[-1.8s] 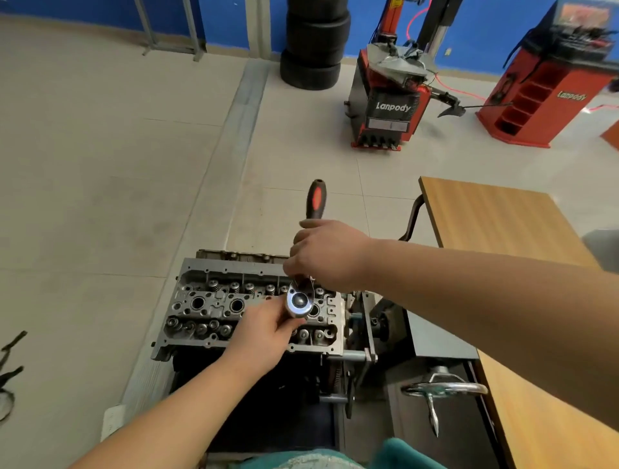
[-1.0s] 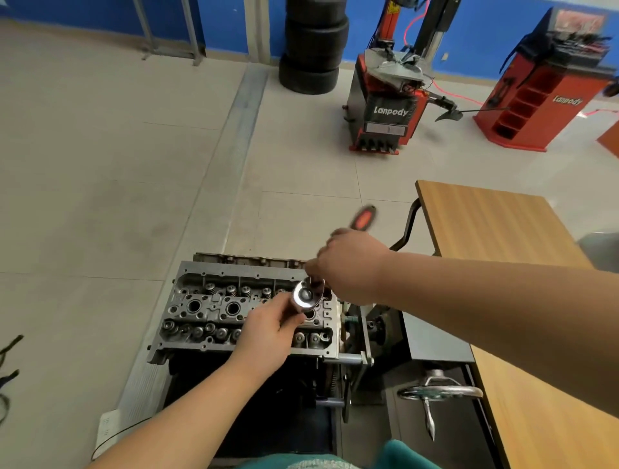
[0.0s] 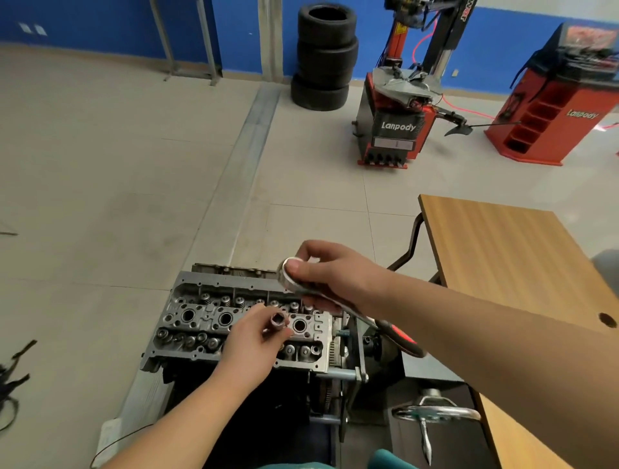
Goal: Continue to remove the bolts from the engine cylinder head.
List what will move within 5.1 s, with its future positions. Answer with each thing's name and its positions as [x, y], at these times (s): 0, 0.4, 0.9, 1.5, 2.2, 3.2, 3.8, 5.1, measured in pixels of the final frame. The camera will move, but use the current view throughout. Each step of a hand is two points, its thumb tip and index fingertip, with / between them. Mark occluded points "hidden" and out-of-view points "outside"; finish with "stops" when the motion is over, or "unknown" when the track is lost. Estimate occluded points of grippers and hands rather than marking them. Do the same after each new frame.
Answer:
ratchet wrench with black and red handle: [353, 311] [458, 357] [421, 327] [421, 321] [374, 309] stops
left hand: [288, 328]/[289, 324] [295, 321]/[295, 321] [292, 326]/[295, 321] [291, 329]/[294, 323] [284, 337]/[286, 339] [289, 335]/[279, 335] [279, 338]/[282, 336] [287, 341]/[288, 335]
right hand: [286, 267]/[298, 277] [419, 330]/[405, 301] [429, 334]/[409, 304] [413, 331]/[415, 307] [269, 311]/[279, 310] [274, 325]/[263, 309] [257, 323]/[283, 305] [276, 316]/[281, 315]

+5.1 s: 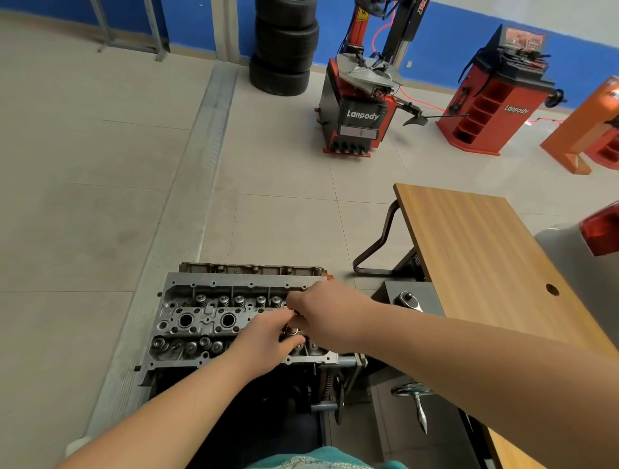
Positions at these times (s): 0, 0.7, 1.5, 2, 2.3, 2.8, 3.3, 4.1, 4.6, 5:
chrome extension bar: [289, 327] [289, 323] [290, 326] [292, 329] [298, 319] [299, 313] [293, 327] stops
right hand: [297, 314]/[302, 312] [291, 317]/[287, 301] [304, 315]/[301, 309] [295, 316]/[300, 309] [283, 326]/[295, 305] [281, 319]/[302, 304] [286, 308]/[314, 302] [308, 327]/[289, 328] [313, 315]/[274, 299] [314, 321]/[302, 324]

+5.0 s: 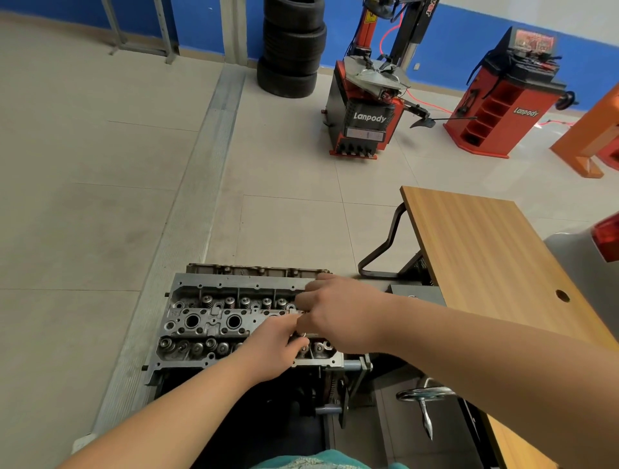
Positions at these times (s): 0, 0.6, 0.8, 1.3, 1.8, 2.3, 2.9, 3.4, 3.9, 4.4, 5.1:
chrome extension bar: [302, 328] [302, 331] [298, 329] [298, 328] hidden hidden [301, 312] [298, 326] stops
left hand: [306, 337]/[305, 342] [303, 338]/[301, 343] [314, 334]/[304, 336] [314, 338]/[308, 325] [310, 340]/[315, 329] [305, 340]/[311, 335] [307, 344]/[299, 327] [304, 341]/[311, 327] [294, 336]/[302, 333] [299, 338]/[303, 332] [304, 340]/[314, 334]
right hand: [320, 325]/[308, 327] [310, 332]/[295, 318] [298, 310]/[316, 308] [313, 316]/[311, 312] [322, 326]/[307, 324] [324, 325]/[298, 323] [294, 320]/[308, 303] [313, 318]/[290, 313] [319, 318]/[291, 317] [310, 330]/[295, 325] [320, 325]/[302, 322]

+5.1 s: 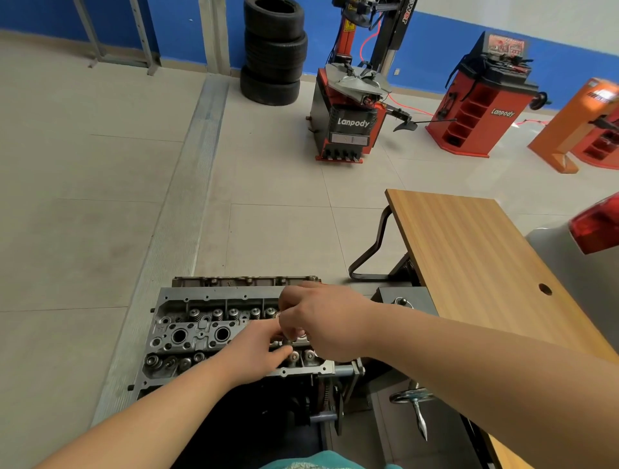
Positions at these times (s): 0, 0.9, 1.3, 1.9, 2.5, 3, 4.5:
chrome extension bar: [289, 336] [298, 328] [293, 318] [286, 336] [287, 333] [288, 329] [436, 342]
left hand: [294, 349]/[302, 343] [299, 348]/[304, 347] [300, 349]/[297, 341] [289, 343]/[299, 342] [282, 358]/[279, 343] [285, 361]/[281, 345] [384, 300]/[378, 302]
right hand: [307, 333]/[289, 331] [282, 329]/[288, 314] [278, 323]/[291, 307] [303, 329]/[268, 332] [276, 323]/[273, 309] [292, 314]/[282, 303] [440, 354]/[429, 345]

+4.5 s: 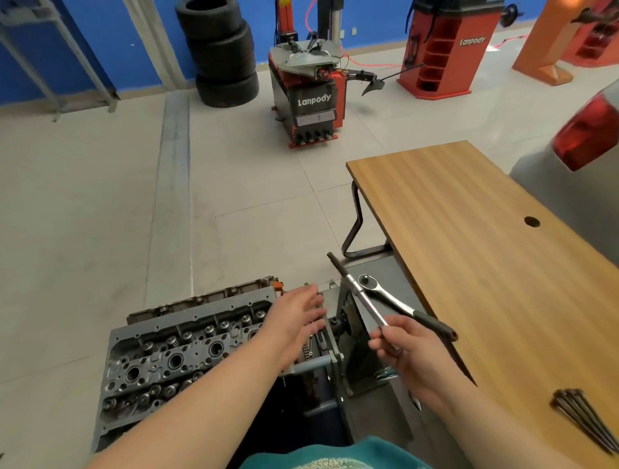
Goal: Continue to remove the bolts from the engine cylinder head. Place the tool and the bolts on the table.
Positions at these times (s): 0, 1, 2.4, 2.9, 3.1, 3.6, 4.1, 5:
ratchet wrench with black and red handle: [406, 309] [406, 309] outside outside outside stops
chrome extension bar: [379, 320] [400, 329] hidden outside outside outside outside outside
chrome socket with long dark bit: [343, 272] [306, 259] [522, 417] [568, 419] [569, 434] [554, 440] [556, 447] [547, 446]
left hand: [317, 289]/[318, 291] [297, 232]/[308, 242] [529, 402]/[530, 412] [571, 413]/[566, 403] [570, 425]/[574, 419] [562, 437]/[562, 430] [542, 424]/[556, 434] [513, 427]/[547, 414]
right hand: [380, 332]/[376, 323] [384, 330]/[390, 334] outside outside outside/[601, 468] outside/[587, 459] outside outside

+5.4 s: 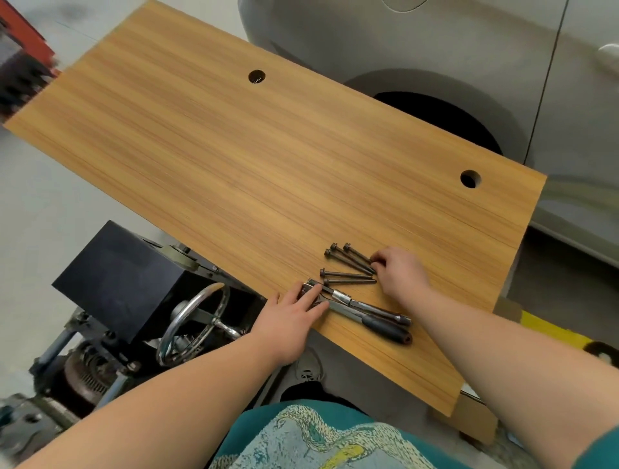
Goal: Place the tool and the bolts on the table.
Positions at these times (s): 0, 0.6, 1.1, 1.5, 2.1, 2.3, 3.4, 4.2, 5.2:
long dark head bolt: [361, 256] [360, 271] [360, 271] [360, 271] [360, 271] [360, 271] hidden hidden hidden
left hand: [298, 328]/[327, 295] [301, 312]/[310, 286] [59, 462]/[63, 449] outside outside outside outside outside outside
right hand: [372, 261]/[370, 257] [380, 262]/[379, 261] [129, 359]/[122, 359] outside outside outside outside outside outside

